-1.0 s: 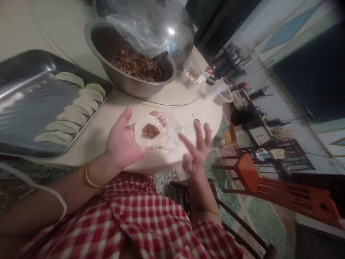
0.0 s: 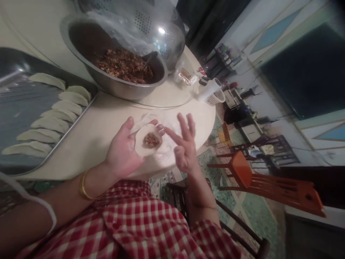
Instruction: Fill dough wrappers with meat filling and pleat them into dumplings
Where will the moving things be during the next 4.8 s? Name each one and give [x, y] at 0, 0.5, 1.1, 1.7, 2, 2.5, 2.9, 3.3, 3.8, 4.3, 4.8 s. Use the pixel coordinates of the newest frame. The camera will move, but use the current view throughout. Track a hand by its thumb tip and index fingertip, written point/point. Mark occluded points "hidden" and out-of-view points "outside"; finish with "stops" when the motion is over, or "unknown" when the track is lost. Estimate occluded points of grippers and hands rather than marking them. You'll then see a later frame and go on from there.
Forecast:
dough wrapper with meat filling (dumpling): [149, 140] [145, 144] [137, 137] [141, 135] [144, 135] [146, 132] [149, 134] [141, 132] [140, 134] [141, 136] [143, 138]
left hand: [135, 120]/[157, 121] [132, 121]/[155, 121] [125, 117]/[152, 116] [117, 113]/[146, 114] [122, 111]/[150, 114] [127, 109]/[150, 114] [131, 113]/[154, 115] [121, 111]/[148, 113] [116, 109]/[146, 113] [118, 111]/[149, 114] [125, 115]/[151, 119]
right hand: [172, 142]/[164, 126] [149, 137]/[145, 125] [121, 165]/[124, 137] [136, 185]/[133, 151] [196, 135]/[189, 127] [190, 127]/[184, 128] [148, 164]/[149, 138] [122, 169]/[126, 141] [157, 167]/[148, 151] [168, 149]/[161, 139] [164, 151]/[165, 142]

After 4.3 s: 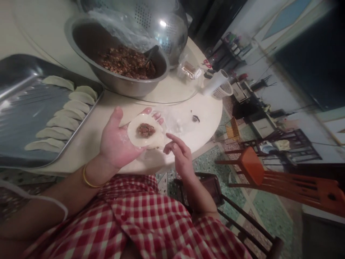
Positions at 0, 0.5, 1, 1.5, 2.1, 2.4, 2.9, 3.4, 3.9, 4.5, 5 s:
dough wrapper with meat filling (dumpling): [145, 132] [147, 133] [147, 135] [148, 140] [149, 146] [145, 146] [145, 148] [147, 147] [145, 147] [150, 142] [144, 145]
left hand: [121, 107]/[151, 109] [128, 111]/[154, 114] [127, 113]/[155, 115] [139, 116]/[164, 121] [155, 136]/[166, 129] [157, 142]/[164, 134] [156, 139]/[160, 141] [156, 137]/[160, 138] [153, 131]/[161, 139] [148, 142]/[148, 138] [142, 144]/[143, 141]
right hand: [172, 144]/[164, 134] [168, 146]/[168, 137] [163, 144]/[166, 140] [157, 151]/[152, 154] [154, 155]/[153, 158] [150, 153]/[151, 156] [154, 146]/[153, 146] [157, 143]/[156, 142] [156, 141]/[150, 136] [159, 141]/[156, 137] [155, 142]/[149, 139]

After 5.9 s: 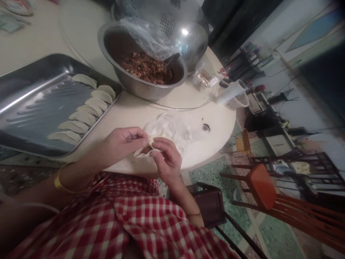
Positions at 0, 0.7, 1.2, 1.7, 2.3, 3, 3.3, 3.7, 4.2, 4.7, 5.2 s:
dough wrapper with meat filling (dumpling): [148, 148] [147, 147] [147, 146] [147, 147] [149, 146] [144, 145] [143, 146] [142, 148] stops
left hand: [148, 141]/[147, 144] [145, 142]/[144, 144] [143, 143]/[142, 143] [147, 143]/[145, 146] [146, 144]/[148, 145] [136, 145]/[135, 146] [138, 143]/[137, 148] [139, 143]/[139, 148] [138, 146]/[136, 147] [137, 146]/[139, 145] [137, 144]/[140, 143]
right hand: [153, 152]/[151, 145] [149, 149]/[150, 142] [152, 145]/[151, 143] [149, 145]/[147, 143] [151, 145]/[150, 144] [149, 144]/[150, 142] [145, 147]/[145, 144] [142, 148]/[143, 146] [143, 148]/[144, 145] [144, 150]/[143, 146] [144, 148]/[141, 145]

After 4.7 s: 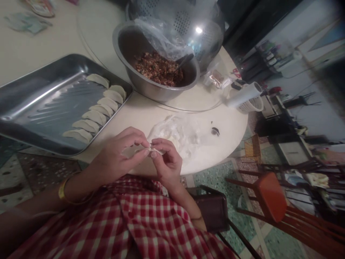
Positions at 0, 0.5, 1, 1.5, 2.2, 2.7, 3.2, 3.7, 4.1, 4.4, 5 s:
dough wrapper with meat filling (dumpling): [149, 150] [149, 149] [148, 148] [147, 147] [150, 143] [173, 139] [173, 142] [170, 140] [171, 142] [169, 143] [173, 144]
left hand: [145, 149]/[148, 149] [146, 147]/[148, 146] [146, 149]/[151, 147] [146, 149]/[149, 144] [152, 143]/[156, 125] [168, 130]/[169, 133] [170, 141]/[167, 140] [171, 139]/[174, 135] [166, 137]/[170, 137] [169, 139]/[171, 134] [171, 143]/[172, 143]
right hand: [152, 154]/[151, 150] [152, 152]/[150, 149] [155, 151]/[149, 149] [156, 149]/[156, 138] [160, 146]/[159, 130] [185, 140]/[184, 133] [180, 139]/[180, 140] [180, 141]/[175, 141] [184, 143]/[182, 139] [181, 143]/[178, 141] [181, 140]/[176, 140]

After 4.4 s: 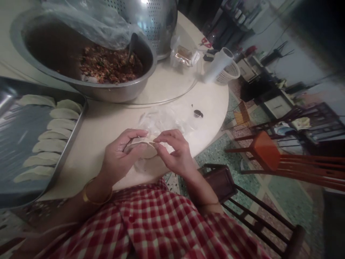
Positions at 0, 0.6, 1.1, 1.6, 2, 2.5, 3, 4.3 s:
dough wrapper with meat filling (dumpling): [144, 147] [148, 148] [145, 147] [144, 148] [146, 148] [148, 150] [147, 151] [152, 164]
left hand: [144, 143]/[145, 137] [147, 146]/[147, 146] [147, 144]/[144, 143] [143, 141]/[146, 138] [145, 143]/[145, 140] [146, 141]/[152, 142] [149, 150]/[151, 144] [151, 169]/[153, 169]
right hand: [156, 144]/[153, 143] [155, 141]/[150, 143] [154, 143]/[150, 144] [157, 147]/[153, 137] [155, 147]/[154, 146] [149, 150]/[151, 133] [174, 132]/[151, 126] [156, 144]/[144, 139]

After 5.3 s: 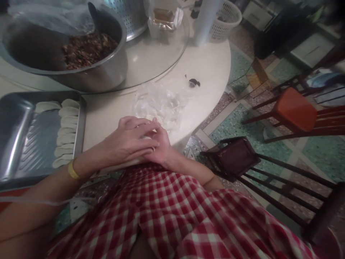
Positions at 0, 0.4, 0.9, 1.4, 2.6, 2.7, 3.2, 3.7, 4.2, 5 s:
dough wrapper with meat filling (dumpling): [150, 140] [147, 142] [149, 144] [143, 144] [138, 142] [137, 142] [123, 147] [112, 155] [102, 155] [36, 120]
left hand: [152, 150]/[156, 146] [142, 142]/[145, 143] [147, 146]/[146, 146] [134, 141]/[138, 142] [128, 147]/[126, 145] [125, 146]/[122, 145] [111, 147]/[115, 141] [103, 155]/[111, 152] [89, 162]/[98, 158] [24, 115]/[33, 118]
right hand: [150, 120]/[136, 121] [151, 121]/[130, 119] [151, 122]/[130, 120] [151, 120]/[129, 117] [150, 116]/[129, 113] [149, 117]/[127, 113] [131, 119]/[105, 119] [114, 128]/[80, 129] [103, 131]/[69, 130] [118, 105]/[95, 106]

